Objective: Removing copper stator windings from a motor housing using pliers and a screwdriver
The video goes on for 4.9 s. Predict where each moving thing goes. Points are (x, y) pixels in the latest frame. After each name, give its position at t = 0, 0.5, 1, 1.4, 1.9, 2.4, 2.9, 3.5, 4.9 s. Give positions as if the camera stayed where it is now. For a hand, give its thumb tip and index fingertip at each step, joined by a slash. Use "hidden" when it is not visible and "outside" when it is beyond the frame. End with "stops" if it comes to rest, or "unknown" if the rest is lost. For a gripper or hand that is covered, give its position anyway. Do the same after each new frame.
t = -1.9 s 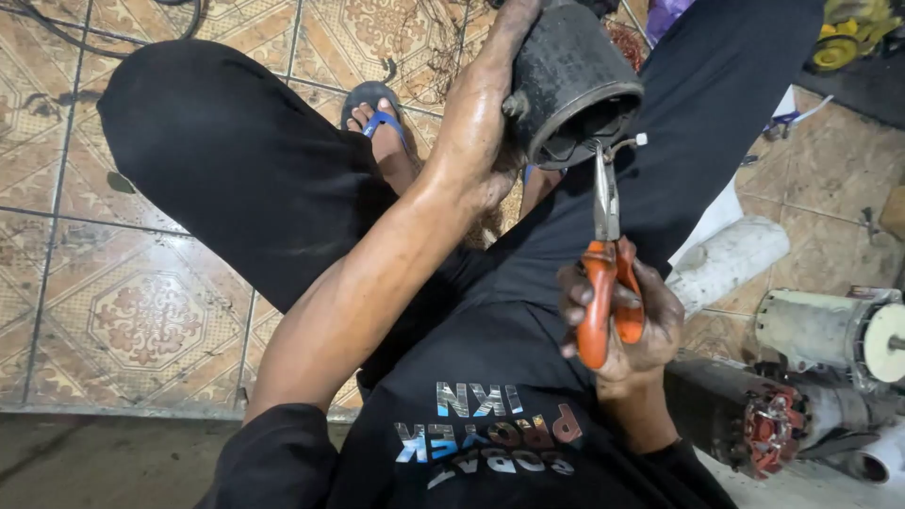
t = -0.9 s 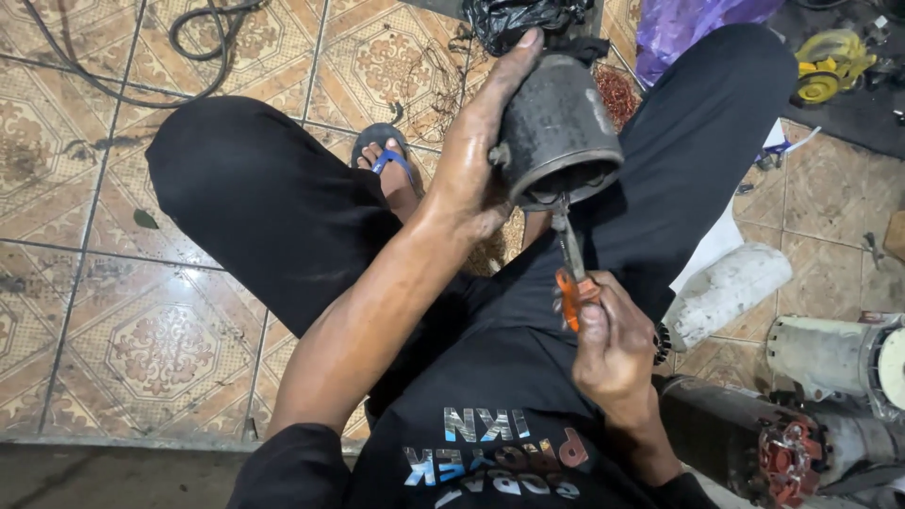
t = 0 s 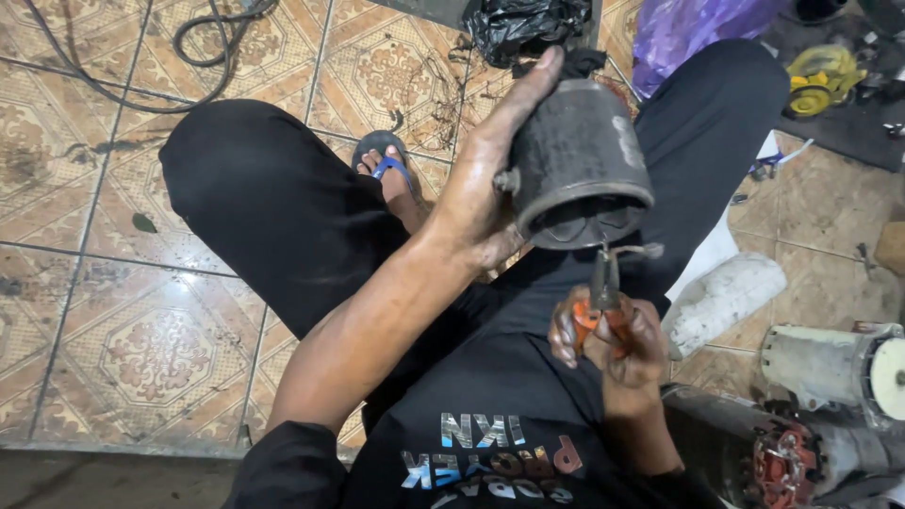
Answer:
dark cylindrical metal motor housing: (580, 164) (596, 164) (563, 136) (544, 121) (548, 122) (555, 119) (566, 145) (555, 135) (551, 140)
orange-handled needle-nose pliers: (602, 307) (602, 313) (563, 258) (544, 253) (528, 255) (537, 251) (519, 256) (545, 243) (666, 236)
left hand: (544, 75)/(573, 70) (554, 66)/(595, 69) (508, 50)/(540, 65) (485, 42)/(524, 63) (489, 43)/(514, 45) (497, 41)/(520, 41) (522, 58)/(547, 65) (512, 58)/(535, 72) (491, 79)/(525, 78)
right hand: (619, 309)/(615, 352) (617, 311)/(590, 346) (592, 265)/(576, 297) (560, 259)/(549, 287) (537, 253)/(542, 290) (553, 254)/(546, 292) (531, 255)/(529, 283) (544, 254)/(542, 274) (618, 271)/(613, 282)

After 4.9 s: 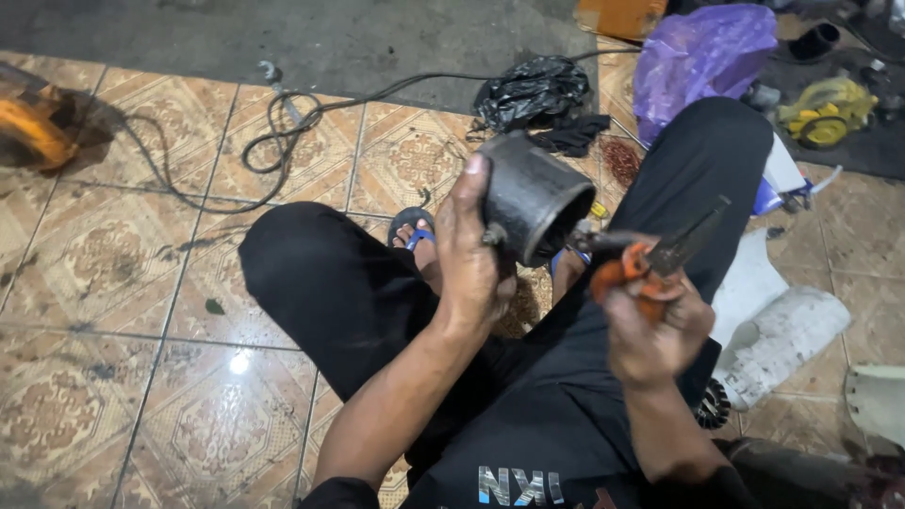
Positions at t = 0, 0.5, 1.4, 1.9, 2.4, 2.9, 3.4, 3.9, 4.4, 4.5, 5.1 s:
dark cylindrical metal motor housing: (534, 198) (533, 204) (517, 217) (539, 222) (538, 218) (563, 238) (545, 196) (540, 191) (555, 196) stops
orange-handled needle-nose pliers: (648, 266) (582, 358) (555, 345) (573, 345) (573, 332) (640, 341) (615, 270) (601, 253) (604, 272) (598, 269) (611, 279)
left hand: (476, 160)/(510, 153) (478, 164)/(535, 151) (450, 181)/(527, 153) (491, 199)/(533, 160) (480, 192)/(529, 145) (525, 223)/(540, 149) (517, 163)/(506, 142) (514, 158)/(495, 132) (545, 164)/(494, 121) (544, 161)/(500, 128) (537, 157)/(520, 135)
right hand: (610, 300)/(610, 312) (629, 348)/(600, 367) (594, 351)/(569, 356) (589, 366)/(538, 359) (601, 352)/(536, 350) (655, 364)/(631, 344) (638, 273)/(612, 267) (610, 261)/(607, 284) (617, 267)/(647, 324) (610, 264)/(635, 323) (629, 277)/(650, 324)

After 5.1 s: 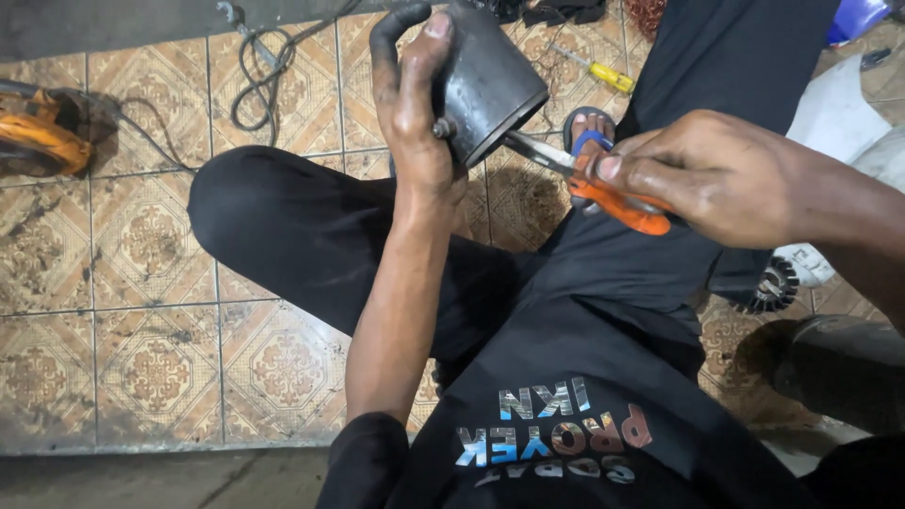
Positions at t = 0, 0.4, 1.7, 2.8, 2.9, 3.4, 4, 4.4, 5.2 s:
dark cylindrical metal motor housing: (484, 85) (489, 91) (482, 81) (490, 88) (495, 88) (506, 89) (488, 79) (473, 81) (452, 91)
orange-handled needle-nose pliers: (588, 175) (590, 171) (596, 171) (592, 181) (593, 180) (590, 168) (565, 179) (550, 171) (576, 218)
left hand: (435, 39)/(431, 12) (450, 51)/(421, 8) (440, 40)/(428, 5) (447, 46)/(450, 6) (463, 43)/(455, 6) (480, 47)/(457, 9) (441, 31)/(456, 20) (400, 45)/(435, 24) (373, 49)/(410, 15)
right hand: (608, 170)/(643, 222) (605, 162)/(591, 199) (609, 181)/(617, 221) (618, 176)/(607, 217) (617, 175)/(622, 226) (602, 177)/(617, 217) (585, 182)/(562, 209) (555, 192)/(550, 174) (607, 220)/(568, 230)

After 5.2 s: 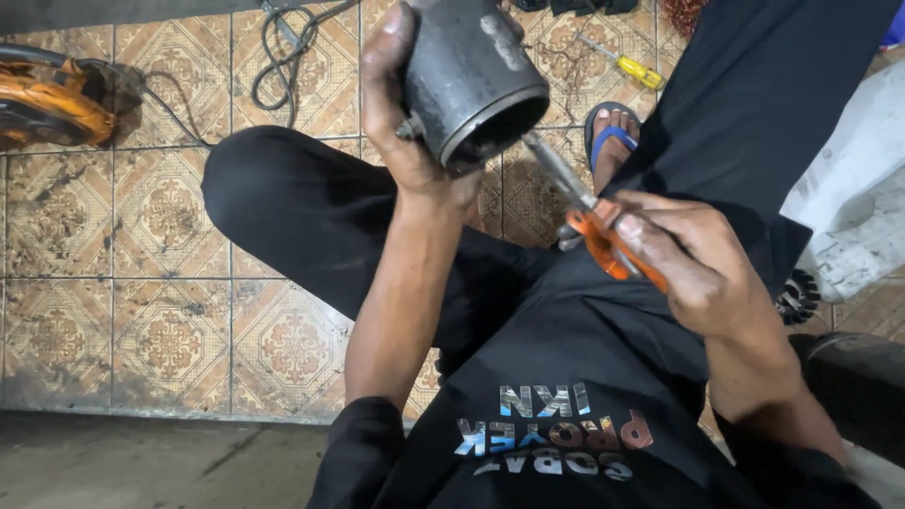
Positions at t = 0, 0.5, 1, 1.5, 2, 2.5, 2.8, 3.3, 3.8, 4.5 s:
dark cylindrical metal motor housing: (474, 82) (512, 201) (506, 208) (520, 204) (521, 208) (542, 209) (536, 210) (536, 209) (521, 207) (518, 172)
orange-handled needle-nose pliers: (594, 221) (659, 265) (652, 256) (660, 270) (645, 289) (615, 270) (600, 256) (579, 247) (568, 240) (592, 169)
left hand: (395, 35)/(436, 0) (461, 168)/(525, 134) (462, 186)/(510, 164) (477, 178)/(511, 164) (479, 181)/(515, 169) (509, 187)/(533, 174) (500, 186)/(524, 175) (509, 182)/(509, 159) (490, 170)/(505, 167) (491, 172)/(482, 147)
right hand: (626, 225)/(585, 232) (688, 278)/(651, 274) (695, 284)/(686, 288) (678, 304)/(697, 282) (692, 303)/(678, 296) (627, 264)/(606, 275) (606, 242)/(613, 302) (577, 246)/(596, 282) (566, 264)/(592, 266) (563, 197)/(586, 211)

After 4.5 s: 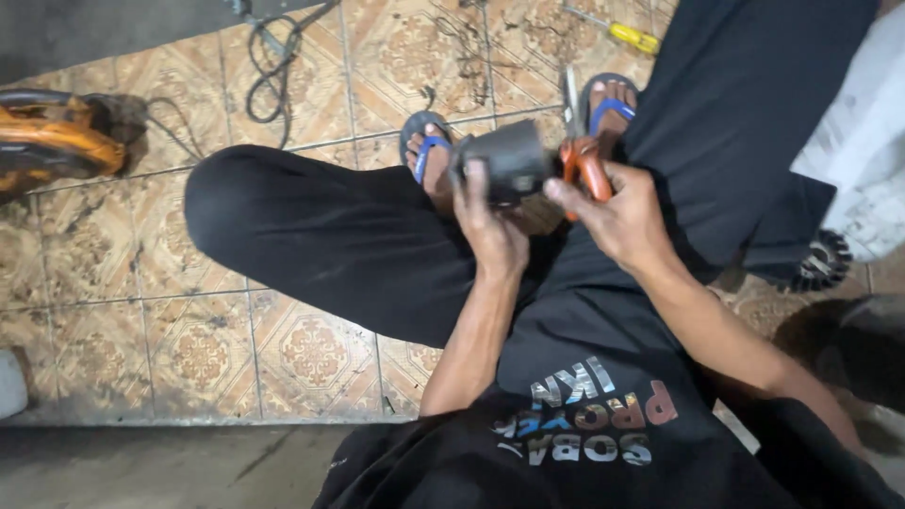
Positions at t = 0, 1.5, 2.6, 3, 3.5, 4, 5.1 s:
dark cylindrical metal motor housing: (503, 163) (495, 156) (477, 166) (486, 167) (491, 165) (488, 160) (503, 160)
orange-handled needle-nose pliers: (580, 151) (544, 207) (535, 235) (552, 223) (552, 229) (543, 235) (561, 238)
left hand: (474, 167)/(465, 140) (466, 151)/(492, 149) (449, 170)/(434, 143) (461, 173)/(477, 137) (456, 156)/(492, 140) (454, 148)/(491, 141) (476, 140)/(503, 140)
right hand: (552, 184)/(578, 195) (577, 189)/(588, 230) (552, 239)/(565, 279) (582, 221)/(543, 223) (553, 246)/(544, 231) (548, 248)/(556, 282) (571, 247)/(560, 277)

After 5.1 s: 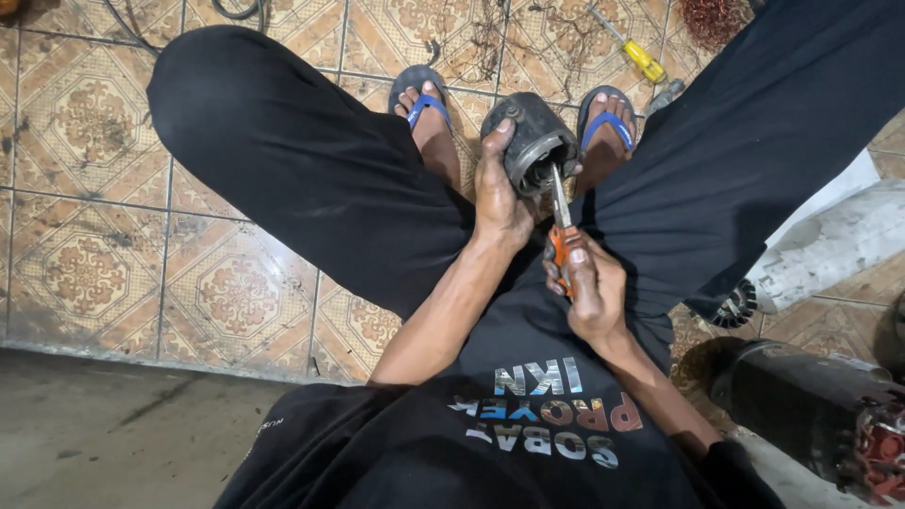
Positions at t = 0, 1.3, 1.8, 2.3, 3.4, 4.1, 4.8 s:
dark cylindrical metal motor housing: (532, 143) (510, 146) (533, 156) (545, 169) (515, 147) stops
orange-handled needle-nose pliers: (566, 238) (597, 234) (616, 207) (611, 230) (572, 235) (597, 258) (597, 236)
left hand: (514, 114)/(535, 122) (481, 119)/(517, 127) (512, 130)/(546, 137) (530, 136)/(543, 140) (486, 117)/(522, 124) (483, 130)/(526, 116) (520, 130)/(509, 110)
right hand: (576, 249)/(552, 276) (604, 252)/(609, 288) (627, 246)/(634, 227) (619, 256)/(614, 247) (561, 257)/(595, 266) (603, 274)/(593, 295) (607, 234)/(635, 286)

